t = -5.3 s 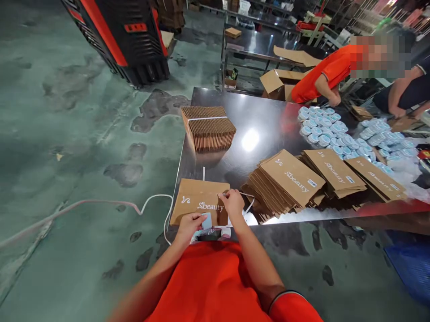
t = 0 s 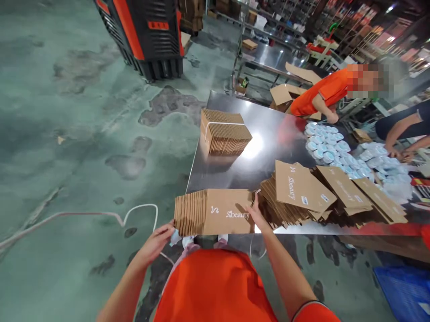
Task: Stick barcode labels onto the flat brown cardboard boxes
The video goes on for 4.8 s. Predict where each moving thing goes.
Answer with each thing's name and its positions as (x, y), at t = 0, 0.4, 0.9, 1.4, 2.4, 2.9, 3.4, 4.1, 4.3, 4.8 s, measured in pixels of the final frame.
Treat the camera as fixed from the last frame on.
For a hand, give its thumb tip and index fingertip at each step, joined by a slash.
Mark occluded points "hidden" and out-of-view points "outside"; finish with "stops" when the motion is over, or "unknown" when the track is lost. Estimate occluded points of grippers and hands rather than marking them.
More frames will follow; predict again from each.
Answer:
flat brown Sbeauty box: (228, 211) (211, 210) (211, 210) (211, 210) (211, 210) (210, 212) (304, 189) (295, 186) stops
barcode label strip with blue backing: (175, 237) (176, 235) (195, 253) (211, 231) (212, 233) (213, 236) (220, 232) (226, 237) (230, 232) (208, 239)
small white barcode label: hidden hidden (234, 201) (230, 203) (230, 204) (230, 204) (315, 198) stops
left hand: (177, 229)/(173, 236) (178, 227)/(174, 232) (197, 248)/(193, 255) (215, 222)/(211, 228) (215, 224)/(212, 230) (217, 227)/(212, 233) (222, 229)/(220, 229) (219, 231)/(222, 231) (225, 234)/(223, 228) (213, 249)/(210, 251)
right hand: (246, 205)/(256, 191) (229, 210)/(239, 192) (239, 201)/(238, 203) (232, 202)/(233, 206) (235, 203)/(237, 202) (233, 210)/(235, 205) (317, 205)/(338, 206) (231, 235)/(229, 234) (237, 229)/(234, 229) (239, 259)/(238, 255)

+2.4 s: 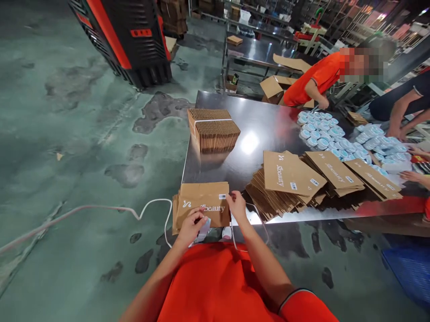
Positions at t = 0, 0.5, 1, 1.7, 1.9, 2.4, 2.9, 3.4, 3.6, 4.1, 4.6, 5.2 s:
flat brown Sbeauty box: (204, 205) (202, 206) (291, 174) (284, 171) stops
barcode label strip with blue backing: (204, 225) (204, 228) (208, 222) (212, 225) (216, 221) (198, 231) (179, 273) (251, 289) outside outside outside (226, 270)
small white barcode label: (222, 197) (221, 197) (302, 181) stops
left hand: (207, 217)/(204, 222) (207, 219)/(204, 225) (208, 219)/(209, 220) (205, 220)/(208, 221) (211, 223)/(211, 218) (203, 239)/(202, 242) (184, 282)/(180, 284) (216, 289)/(208, 287) outside/(242, 306) outside outside/(257, 298) (235, 242)/(230, 232)
right hand: (227, 195)/(229, 194) (224, 201)/(226, 197) (303, 187)/(324, 186) (217, 223)/(216, 223) (222, 217)/(220, 217) (229, 246)/(229, 243) (213, 251)/(210, 256) outside outside (286, 268)/(277, 266) unknown

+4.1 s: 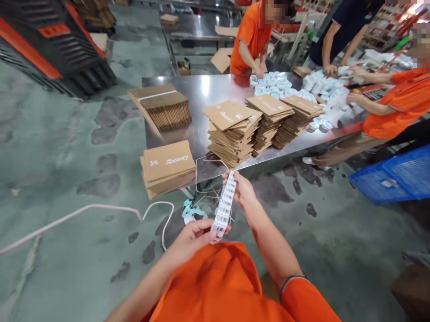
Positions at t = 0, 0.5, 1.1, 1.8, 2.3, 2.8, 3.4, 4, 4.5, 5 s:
barcode label strip with blue backing: (225, 205) (162, 161) (166, 165) (171, 161) (154, 166) (159, 165) (181, 153) (178, 165) stops
left hand: (219, 232)/(226, 229) (163, 146)/(169, 149) (159, 136)/(166, 143) (173, 149)/(174, 147) (154, 167)/(159, 163) (156, 162)/(163, 163) (179, 153)/(183, 159) (176, 160)/(180, 165) stops

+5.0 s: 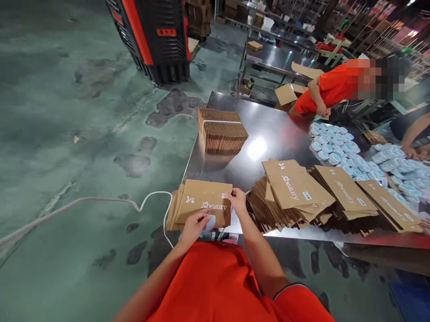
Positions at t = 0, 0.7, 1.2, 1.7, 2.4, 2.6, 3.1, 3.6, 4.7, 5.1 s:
flat brown Sbeauty box: (204, 202) (258, 191) (302, 182) (302, 182) (302, 182) (302, 182) (302, 182) hidden hidden hidden
flat brown Sbeauty box: hidden (200, 206) (200, 206) (200, 206) (200, 206) (199, 207) (199, 211) (305, 186) (301, 185) (301, 185)
barcode label strip with blue backing: (210, 223) (209, 223) (211, 225) (202, 223) (203, 223) (202, 224) (202, 231) (208, 229) (204, 224) (204, 222)
small white barcode label: (224, 196) (272, 195) (319, 195) (319, 195) (319, 195) (319, 195) (319, 195) hidden hidden hidden
small white barcode label: hidden hidden hidden (221, 197) (220, 197) (220, 198) (220, 200) (320, 198) stops
left hand: (210, 216)/(211, 222) (211, 223)/(217, 220) (212, 222)/(213, 226) (207, 215)/(205, 220) (206, 215)/(205, 219) (206, 215)/(204, 220) (207, 227)/(204, 224) (210, 225)/(210, 224) (207, 217)/(203, 224) (206, 216)/(204, 223)

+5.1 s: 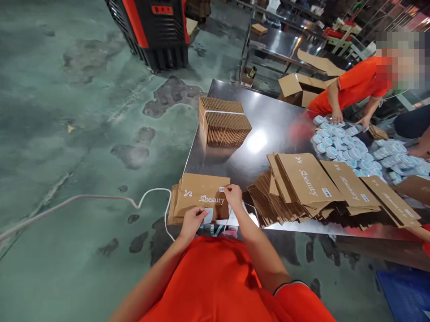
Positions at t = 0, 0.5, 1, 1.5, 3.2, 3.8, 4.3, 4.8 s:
flat brown Sbeauty box: (203, 196) (198, 202) (207, 200) (312, 181) (315, 180) (315, 180) hidden hidden
flat brown Sbeauty box: hidden hidden hidden (202, 201) (202, 201) (262, 166) (314, 180) (314, 180)
barcode label strip with blue backing: (208, 216) (209, 221) (210, 229) (213, 222) (203, 216) (207, 219) (217, 215) (213, 219)
small white barcode label: (222, 190) (218, 194) (221, 191) (329, 196) (330, 192) (330, 192) hidden hidden
small white barcode label: hidden hidden hidden hidden (221, 190) (293, 175) (336, 194) (336, 194)
right hand: (225, 188)/(224, 192) (220, 194)/(230, 188) (222, 196)/(228, 191) (332, 196)/(356, 200) (224, 189)/(226, 188) (292, 180)/(303, 179) (280, 200)/(282, 195) (219, 217)/(217, 216)

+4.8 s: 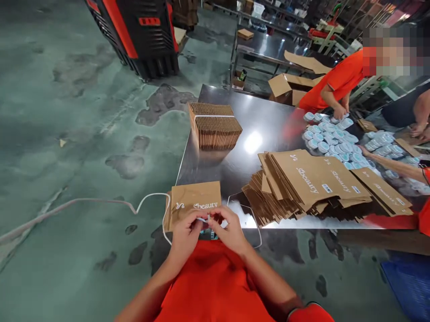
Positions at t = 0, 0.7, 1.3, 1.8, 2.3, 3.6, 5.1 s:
flat brown Sbeauty box: (196, 203) (196, 203) (196, 203) (196, 203) (196, 203) (309, 175) (306, 174)
small white barcode label: hidden hidden (205, 207) (216, 194) (215, 193) (327, 188) (327, 186)
left hand: (203, 219)/(208, 218) (208, 217)/(207, 225) (205, 210)/(202, 220) (205, 211)/(200, 221) (204, 212)/(200, 219) (212, 219)/(215, 215) (202, 212)/(201, 216)
right hand: (210, 219)/(208, 218) (212, 215)/(212, 218) (207, 201)/(210, 205) (217, 191)/(217, 195) (215, 191)/(216, 195) (325, 190)/(348, 190) (213, 193)/(216, 194)

